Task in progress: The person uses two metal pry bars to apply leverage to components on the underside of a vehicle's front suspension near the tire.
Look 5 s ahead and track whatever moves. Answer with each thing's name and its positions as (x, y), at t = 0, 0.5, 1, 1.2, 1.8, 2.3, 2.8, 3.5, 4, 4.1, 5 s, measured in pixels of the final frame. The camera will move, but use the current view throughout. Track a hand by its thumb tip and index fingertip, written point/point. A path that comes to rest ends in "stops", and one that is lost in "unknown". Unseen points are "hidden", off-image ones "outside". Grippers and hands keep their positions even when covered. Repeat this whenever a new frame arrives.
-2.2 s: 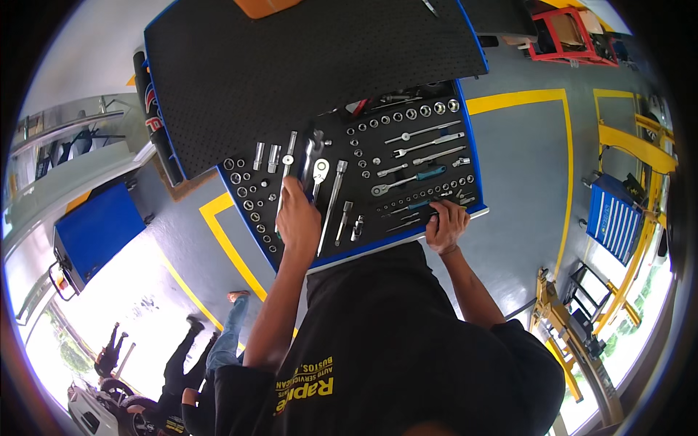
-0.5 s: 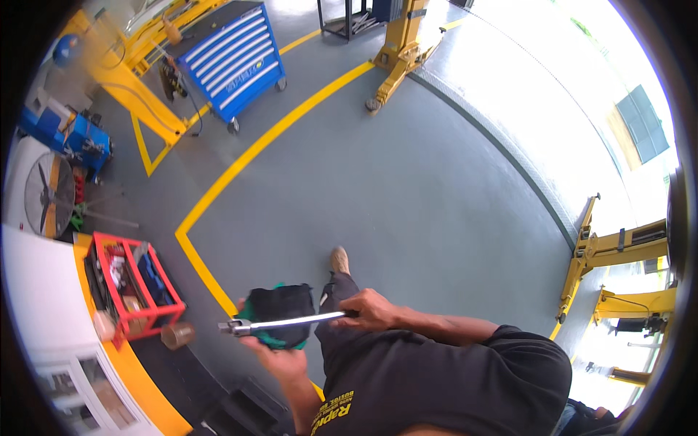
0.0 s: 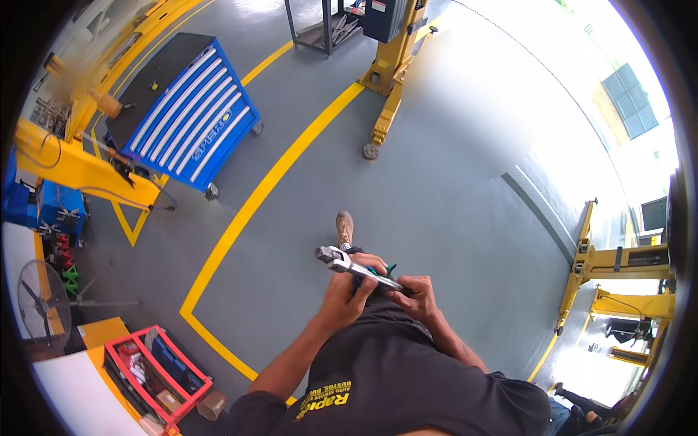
chrome breaker bar: (369, 276) (254, 59) (272, 9) (264, 3) (274, 34) (282, 40) (289, 44) (279, 48) (270, 44) (271, 43) (265, 41)
blue and green rag: (376, 276) (264, 57) (284, 8) (275, 12) (279, 32) (287, 37) (292, 42) (279, 47) (280, 45) (280, 44) (276, 37)
rusty brown metal pipe: hidden hidden hidden hidden (327, 28) (340, 36) (314, 29) (278, 36) (280, 31) (280, 31) (268, 29)
gray metal pipe with split end: hidden hidden hidden hidden (316, 25) (316, 25) (316, 25) (316, 25) (334, 31) (334, 33) (312, 22)
left hand: (376, 276)/(381, 269) (229, 34)/(248, 40) outside/(278, 0) (262, 0)/(267, 6) (269, 33)/(277, 36) (280, 39)/(285, 41) (293, 41)/(295, 45) (284, 45)/(285, 49) (274, 45)/(274, 50) (274, 44)/(275, 49) (271, 39)/(272, 41)
right hand: (388, 292)/(395, 291) (280, 75)/(279, 79) (286, 17)/(290, 22) (290, 17)/(291, 21) (325, 38)/(329, 40) (333, 48)/(342, 50) (312, 41)/(313, 44) (322, 39)/(327, 41) (340, 41)/(347, 42) (339, 44)/(347, 45) (317, 30)/(320, 33)

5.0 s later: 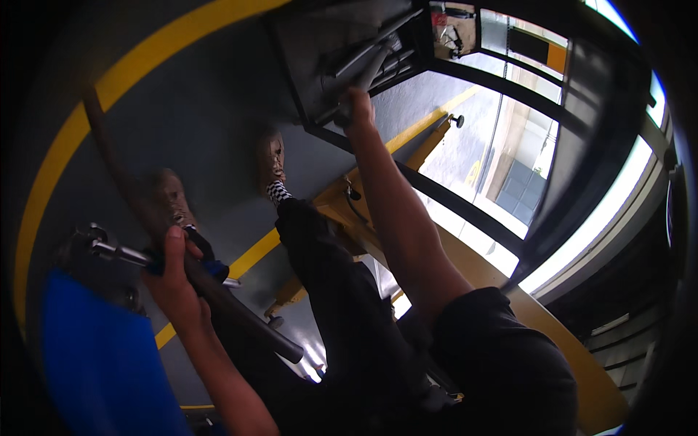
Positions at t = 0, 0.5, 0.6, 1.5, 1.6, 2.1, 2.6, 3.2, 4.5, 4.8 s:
chrome breaker bar: (153, 262) outside outside outside outside outside outside outside outside outside
blue and green rag: (207, 267) outside outside outside outside outside outside outside outside outside
rusty brown metal pipe: (174, 253) hidden outside outside outside outside outside outside outside outside
gray metal pipe with split end: (368, 76) (536, 411) (575, 405) (600, 228) (595, 210) (570, 186) outside hidden outside outside
left hand: (173, 226)/(176, 233) outside outside outside outside outside outside outside outside outside
right hand: (348, 88)/(344, 93) (433, 370)/(423, 363) (486, 392)/(476, 384) (548, 234)/(533, 226) (527, 223)/(516, 219) (519, 183)/(497, 187) (632, 345)/(643, 260) unknown

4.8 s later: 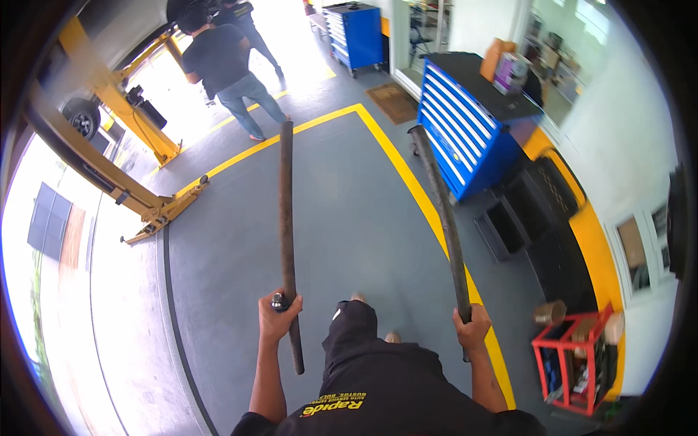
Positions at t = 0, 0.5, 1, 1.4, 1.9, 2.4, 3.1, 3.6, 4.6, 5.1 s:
chrome breaker bar: (279, 302) (291, 143) (304, 65) (303, 46) (301, 23) (297, 13) (302, 5) (306, 5) outside outside
blue and green rag: (281, 305) hidden hidden hidden hidden hidden (302, 6) (306, 5) outside outside
rusty brown metal pipe: (288, 251) (301, 119) (312, 54) (307, 38) (304, 16) (298, 8) (305, 2) (307, 1) (298, 18) (298, 16)
gray metal pipe with split end: (450, 234) (398, 116) (372, 54) (355, 24) (342, 11) (339, 8) (341, 9) (337, 5) stops
left hand: (301, 296)/(296, 303) (302, 140)/(295, 146) (314, 64)/(310, 67) (310, 45)/(307, 47) (307, 22)/(304, 23) (302, 13)/(299, 13) (307, 4)/(306, 6) (310, 4)/(309, 5) outside outside
right hand: (457, 310)/(468, 313) (416, 162)/(426, 164) (383, 75)/(390, 76) (357, 36)/(363, 39) (342, 19)/(346, 22) (336, 12)/(339, 15) (339, 13)/(345, 13) outside (297, 18)/(299, 19) (298, 16)/(300, 17)

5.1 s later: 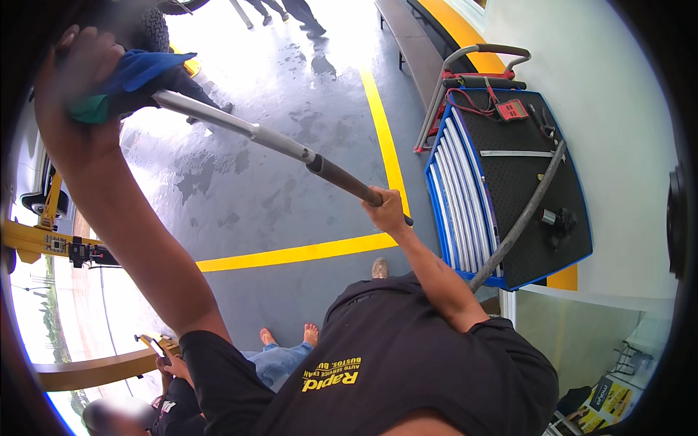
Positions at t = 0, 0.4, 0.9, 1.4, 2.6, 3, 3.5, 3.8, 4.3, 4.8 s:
chrome breaker bar: (191, 107) (240, 113) (271, 96) (261, 121) (382, 54) (165, 20) (138, 60) (358, 102) (444, 140) (336, 109)
blue and green rag: (136, 82) (204, 89) (258, 110) (305, 146) (398, 187) (387, 199) (415, 214) (539, 211) (512, 220) (419, 126)
rusty brown metal pipe: (360, 191) (352, 187) (332, 158) (346, 185) (400, 170) (322, 133) (306, 146) (394, 167) (453, 198) (351, 141)
gray metal pipe with split end: (526, 218) (526, 218) (526, 218) (526, 218) (526, 218) (526, 218) (526, 218) (527, 218) (530, 180) (350, 78)
right hand: (362, 199)/(371, 203) (355, 198)/(362, 201) (344, 185)/(350, 193) (345, 198)/(348, 199) (372, 197)/(384, 139) (371, 211)/(384, 186) (413, 217)/(423, 207) (527, 211)/(543, 218) (502, 214)/(517, 211) (417, 125)/(409, 108)

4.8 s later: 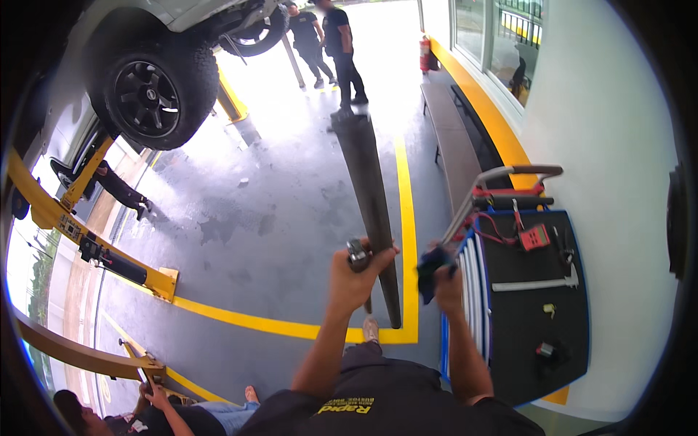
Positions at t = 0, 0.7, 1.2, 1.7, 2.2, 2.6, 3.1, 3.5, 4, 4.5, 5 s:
chrome breaker bar: (357, 254) (303, 160) (299, 102) (290, 88) (286, 68) (297, 59) (287, 67) (279, 90) (246, 102) (245, 102) (249, 97)
blue and green rag: (434, 271) (315, 88) (313, 64) (283, 57) (305, 84) (316, 80) (304, 82) (281, 87) (255, 92) (240, 100) (243, 101)
rusty brown metal pipe: (364, 289) (307, 178) (308, 106) (297, 95) (298, 73) (308, 59) (295, 75) (282, 89) (252, 97) stops
gray metal pipe with split end: (376, 223) (307, 124) (301, 72) (292, 60) (293, 58) (297, 55) (283, 63) (254, 59) (236, 73) (235, 74) (234, 68)
left hand: (391, 253)/(391, 243) (324, 158)/(322, 155) (314, 95)/(313, 97) (298, 85)/(298, 88) (293, 63)/(294, 68) (305, 55)/(293, 58) (292, 63)/(284, 67) (267, 64)/(256, 73) (241, 80)/(239, 81) (235, 85)/(236, 85) (233, 79)/(236, 80)
right hand: (432, 273)/(430, 250) (318, 84)/(306, 81) (313, 66)/(309, 65) (280, 59)/(279, 59) (301, 85)/(301, 83) (312, 82)/(310, 80) (301, 84)/(300, 80) (278, 93)/(277, 90) (257, 96)/(252, 94) (249, 99)/(245, 99) (251, 97)/(247, 98)

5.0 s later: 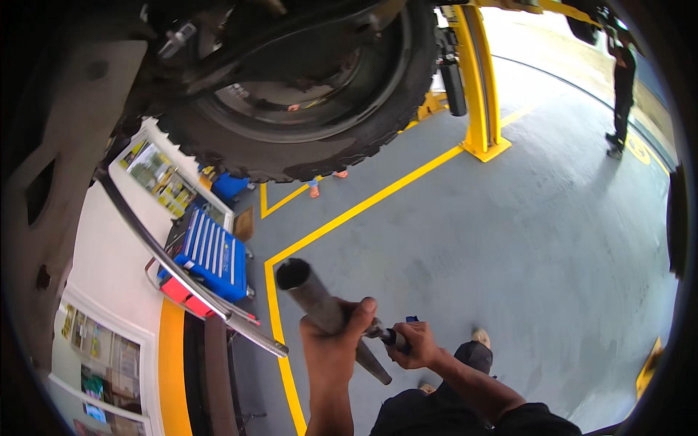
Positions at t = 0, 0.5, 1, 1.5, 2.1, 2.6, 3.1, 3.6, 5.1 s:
chrome breaker bar: (380, 331) (381, 279) (346, 199) hidden hidden (201, 23) (204, 22) hidden hidden
blue and green rag: (411, 322) (405, 271) (382, 272) (348, 203) (258, 50) (245, 62) (237, 65) (246, 77) (372, 309)
rusty brown metal pipe: (399, 342) (405, 290) (386, 266) (372, 254) (305, 136) (289, 139) (288, 148) (302, 199) (349, 183)
gray metal pipe with split end: (329, 316) (348, 280) (358, 304) (380, 303) (331, 247) (331, 242) (319, 258) (314, 269) (330, 365)
left hand: (371, 297)/(366, 308) (370, 246)/(364, 252) (391, 293)/(378, 287) (404, 282)/(397, 283) (369, 218)/(337, 205) (358, 216)/(343, 212) (347, 232)/(334, 224) (342, 243)/(327, 237) (354, 351)/(343, 355)
right hand: (390, 346)/(394, 332) (389, 303)/(389, 277) (365, 242)/(356, 233) (312, 193)/(302, 176) outside/(222, 7) (204, 9)/(209, 9) (205, 3)/(200, 16) (206, 98)/(215, 80) (373, 273)/(366, 281)

